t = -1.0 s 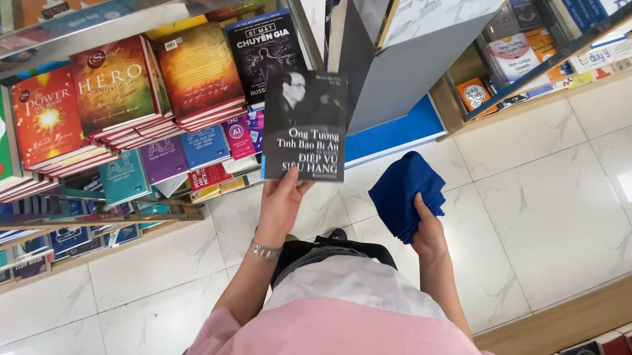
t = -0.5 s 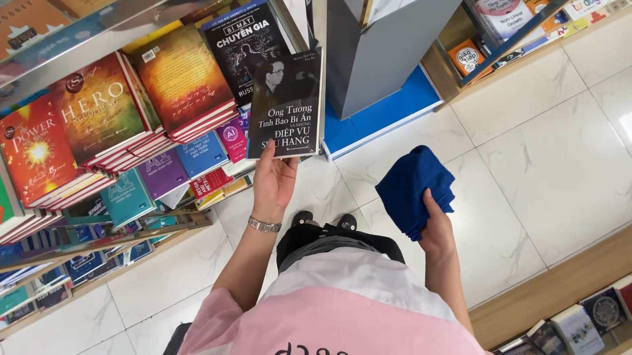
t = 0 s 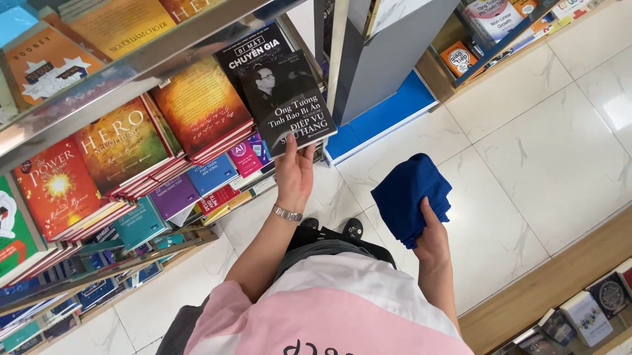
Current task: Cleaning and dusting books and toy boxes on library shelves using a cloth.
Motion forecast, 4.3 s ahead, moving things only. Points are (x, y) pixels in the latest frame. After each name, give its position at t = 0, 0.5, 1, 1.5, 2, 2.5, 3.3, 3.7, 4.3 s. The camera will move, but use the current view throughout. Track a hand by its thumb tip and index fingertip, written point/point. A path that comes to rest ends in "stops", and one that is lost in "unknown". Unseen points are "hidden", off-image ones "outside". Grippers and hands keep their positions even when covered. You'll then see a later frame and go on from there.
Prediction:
black book with man's portrait: (287, 103) (270, 77) (260, 60) (260, 60) hidden hidden hidden hidden hidden
blue cloth: (410, 197) (408, 214) (407, 230) (436, 259) (514, 318) (535, 346) outside outside outside
left hand: (290, 138)/(291, 126) (270, 99)/(298, 101) (253, 97)/(285, 87) (343, 138)/(350, 144) (466, 242)/(480, 236) (505, 275)/(515, 273) outside outside outside
right hand: (426, 200)/(412, 192) (424, 219)/(413, 211) (424, 239)/(409, 231) (452, 269)/(432, 256) (533, 334)/(510, 311) outside/(531, 340) outside outside outside

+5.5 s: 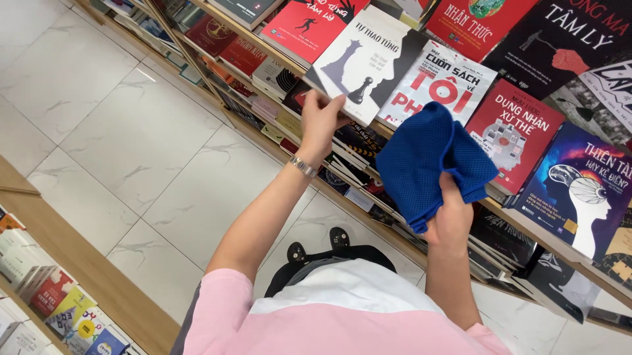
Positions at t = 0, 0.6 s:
blue cloth: (433, 163) (313, 151)
white book with chess pieces cover: (363, 63) (321, 148)
left hand: (339, 96)/(331, 99) (296, 193)/(294, 171)
right hand: (443, 173)/(443, 150) (330, 186)/(299, 141)

